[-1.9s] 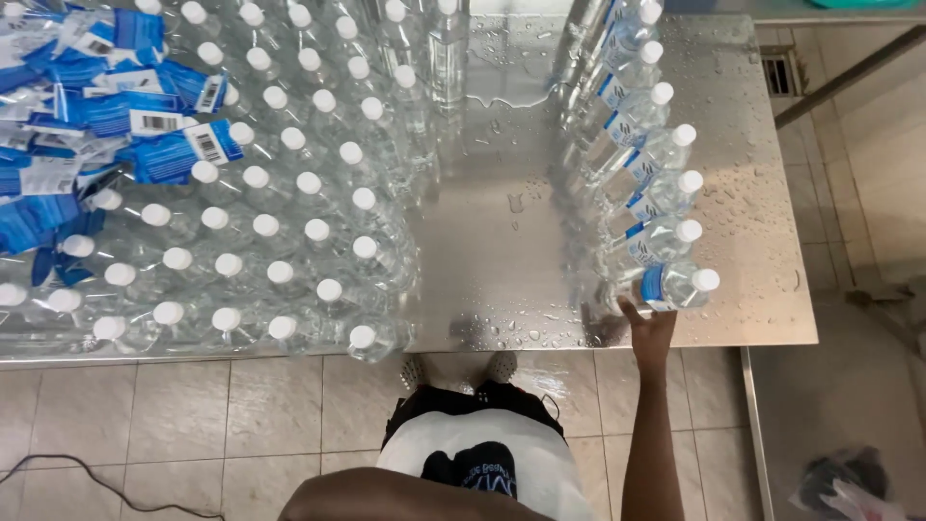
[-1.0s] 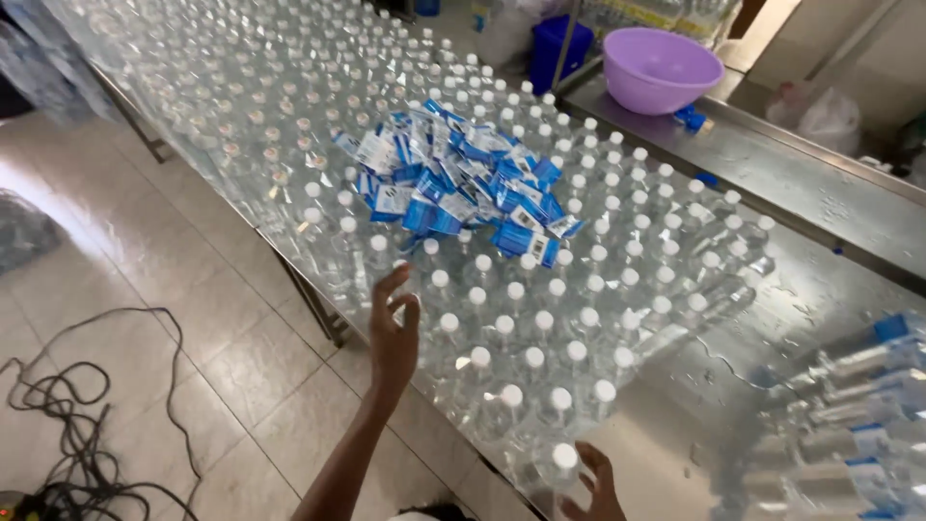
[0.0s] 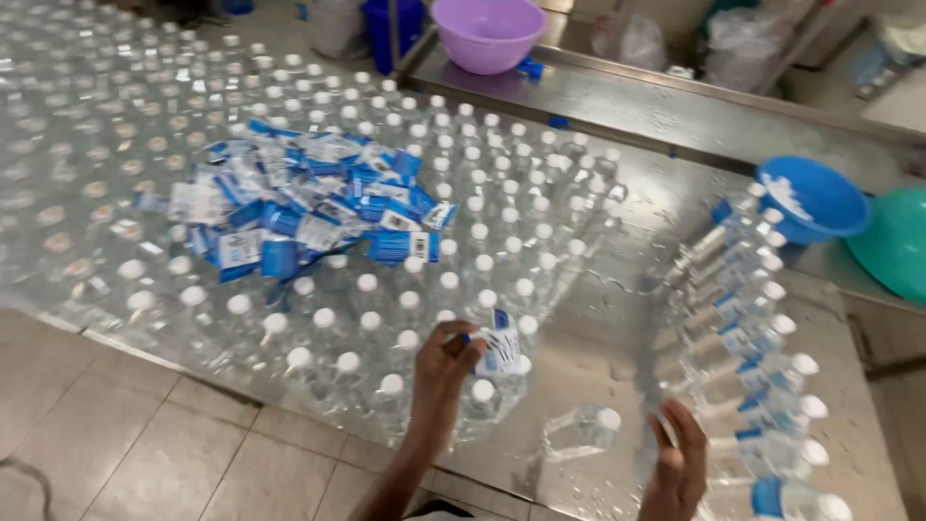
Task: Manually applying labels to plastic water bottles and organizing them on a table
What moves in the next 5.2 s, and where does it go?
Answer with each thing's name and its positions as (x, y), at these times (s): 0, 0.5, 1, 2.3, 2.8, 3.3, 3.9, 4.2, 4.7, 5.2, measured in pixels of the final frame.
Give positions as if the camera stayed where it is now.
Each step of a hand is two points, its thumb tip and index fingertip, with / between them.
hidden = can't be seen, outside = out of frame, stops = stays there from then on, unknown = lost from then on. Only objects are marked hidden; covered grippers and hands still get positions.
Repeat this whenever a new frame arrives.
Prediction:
blue and white sleeve label: (495, 347) (597, 456) (633, 481) (604, 449) (631, 456) (633, 459) (639, 486) (654, 486) (648, 510) (648, 505)
left hand: (483, 349)/(479, 337) (604, 422)/(600, 458) (637, 439)/(618, 477) (622, 440)/(606, 429) (637, 441)/(624, 432) (622, 446)/(616, 446) (629, 469)/(631, 464) (618, 478)/(611, 474) (627, 498)/(624, 501) (636, 482)/(642, 458)
right hand: (665, 450)/(676, 411) (572, 472)/(584, 508) (648, 453)/(646, 479) (628, 462)/(627, 448) (634, 459)/(643, 445) (641, 461)/(640, 466) (645, 485)/(655, 486) (667, 499)/(675, 497) (684, 488)/(684, 492) (671, 483)/(674, 485)

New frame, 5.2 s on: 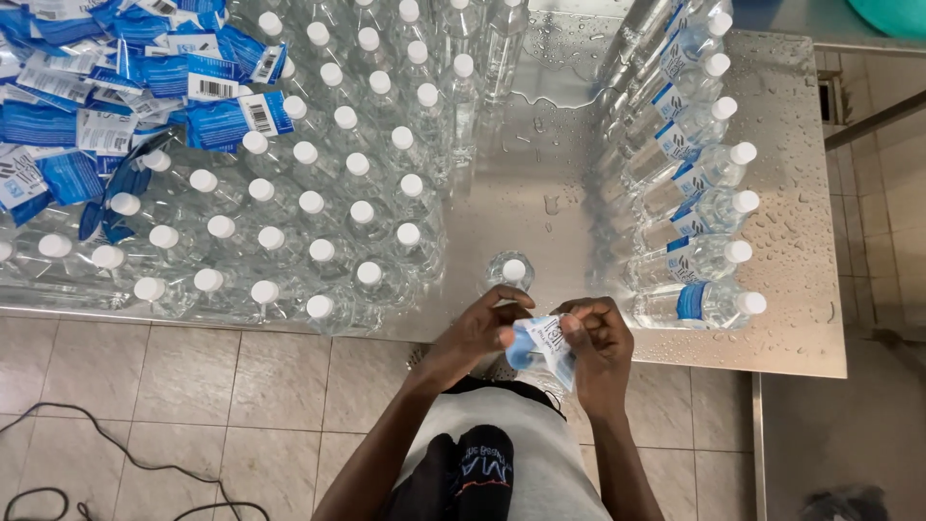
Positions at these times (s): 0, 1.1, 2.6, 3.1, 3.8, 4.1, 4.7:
blue and white sleeve label: (541, 349) (522, 277) (516, 256) (514, 260) (511, 259) (514, 266) (510, 269)
left hand: (514, 338)/(533, 306) (472, 257)/(504, 243) (494, 253)/(502, 234) (498, 281)/(495, 230) (495, 259)/(503, 240) (492, 281)/(498, 237) (489, 261)/(496, 236)
right hand: (570, 318)/(575, 319) (537, 307)/(530, 297) (536, 272)/(537, 252) (534, 277)/(542, 239) (534, 273)/(523, 241) (530, 286)/(531, 248) (531, 280)/(531, 248)

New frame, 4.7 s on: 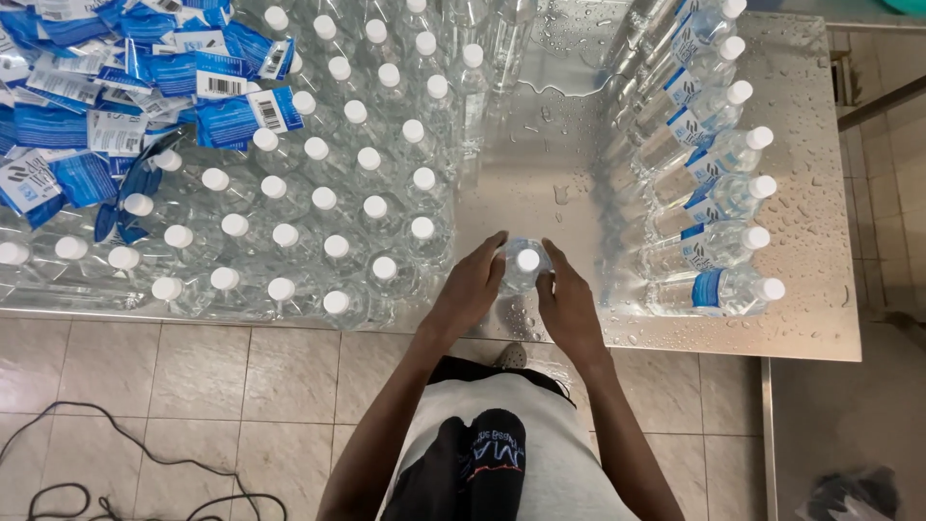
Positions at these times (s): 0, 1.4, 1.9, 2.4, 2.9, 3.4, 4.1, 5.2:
clear water bottle with white cap: (524, 266) (528, 267) (527, 270) (524, 274) (654, 337) (763, 335) (706, 340) (706, 340)
blue and white sleeve label: (524, 263) (531, 269) (526, 274) (521, 280) (649, 331) (763, 328) (702, 336) (702, 336)
clear water bottle with white cap: (428, 242) (428, 242) (428, 242) (428, 242) (428, 242) (428, 242) (428, 242) (523, 275)
left hand: (503, 256)/(509, 231) (494, 272)/(505, 235) (490, 263)/(497, 255) (483, 258)/(487, 261) (568, 315)/(575, 313) (580, 346)/(592, 337) (381, 341)/(401, 333) (44, 170)/(42, 147)
right hand: (545, 275)/(545, 242) (549, 281)/(551, 247) (544, 292)/(551, 255) (493, 291)/(531, 256) (596, 354)/(619, 327) (679, 353)/(698, 333) (463, 304)/(487, 256) (496, 305)/(537, 264)

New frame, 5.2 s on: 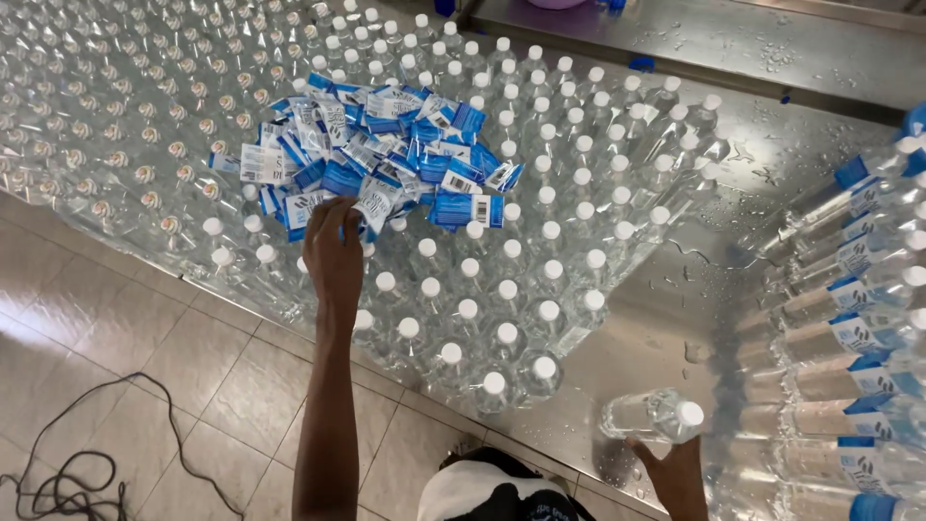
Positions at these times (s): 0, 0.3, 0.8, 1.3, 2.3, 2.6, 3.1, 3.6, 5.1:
blue and white sleeve label: (375, 203) (534, 335) (717, 455) (730, 462) (727, 465) (716, 449) (709, 434) (710, 426) (711, 465)
left hand: (350, 215)/(357, 200) (545, 318)/(543, 313) (671, 418)/(680, 400) (679, 428)/(690, 447) (721, 411)/(692, 432) (729, 425)/(695, 432) (692, 411)/(684, 407) (692, 438)/(669, 395) (692, 474)/(695, 457)
right hand: (628, 439)/(675, 412) (735, 454)/(744, 411) (714, 413)/(716, 396) (751, 431)/(728, 421) (681, 468)/(715, 447) (681, 468)/(701, 458) (681, 451)/(704, 438) (683, 445)/(700, 437) (707, 466)/(729, 456)

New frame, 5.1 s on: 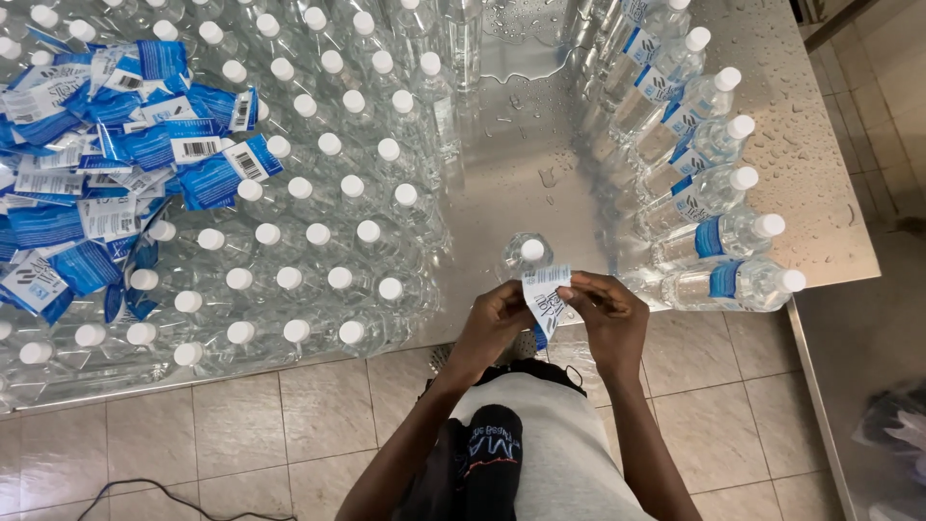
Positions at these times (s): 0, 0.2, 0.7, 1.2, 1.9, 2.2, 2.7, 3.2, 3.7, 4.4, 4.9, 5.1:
blue and white sleeve label: (544, 301) (540, 305) (537, 300) (540, 312) (527, 296) (537, 312) (570, 292) (555, 291) (533, 266) (545, 231) (529, 240) (530, 246)
left hand: (546, 310)/(549, 290) (533, 312)/(542, 298) (533, 297)/(523, 294) (501, 275)/(506, 267) (510, 284)/(510, 243) (536, 282)/(541, 252) (554, 294)/(550, 281) (523, 280)/(523, 260) (505, 255)/(503, 251) (510, 246)/(520, 231) (515, 259)/(518, 213) (519, 276)/(512, 218)
right hand: (559, 293)/(573, 274) (552, 297)/(570, 269) (563, 298)/(573, 278) (580, 297)/(588, 289) (551, 291)/(550, 280) (584, 274)/(557, 253) (578, 272)/(582, 256) (572, 275)/(563, 260) (558, 248)/(547, 231) (551, 240)/(563, 215) (552, 255)/(548, 220) (551, 260)/(549, 224)

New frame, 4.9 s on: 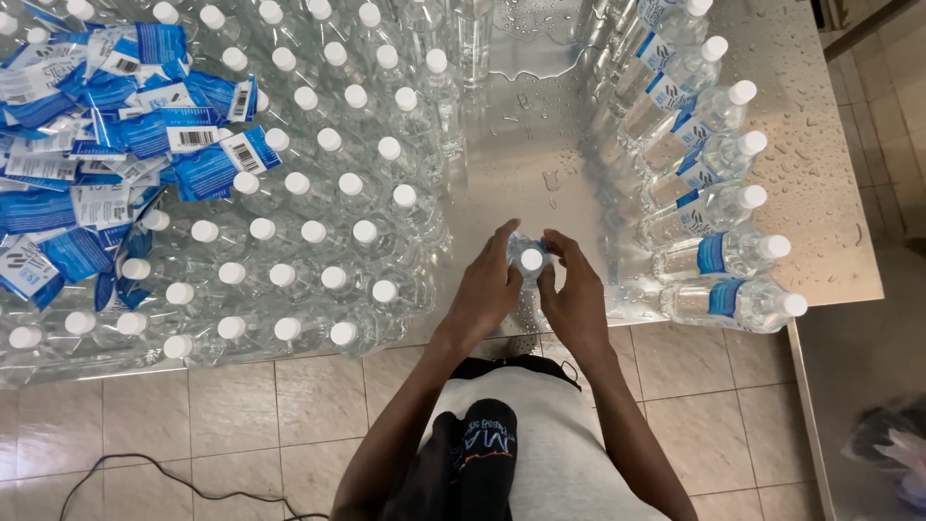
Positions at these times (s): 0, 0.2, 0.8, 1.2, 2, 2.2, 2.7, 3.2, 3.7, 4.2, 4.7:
left hand: (512, 269)/(517, 222) (514, 287)/(511, 227) (509, 271)/(506, 229) (505, 268)/(502, 228) (501, 247)/(505, 229) (499, 255)/(509, 227) (501, 256)/(511, 228) (512, 278)/(504, 230) (500, 255)/(505, 227) (500, 270)/(503, 236) (501, 270)/(499, 235)
right hand: (549, 268)/(547, 231) (548, 272)/(548, 235) (547, 266)/(542, 236) (541, 271)/(542, 234) (531, 271)/(532, 235) (531, 276)/(534, 235) (530, 274)/(537, 233) (546, 275)/(542, 243) (548, 261)/(544, 236) (547, 272)/(543, 241) (531, 279)/(540, 241)

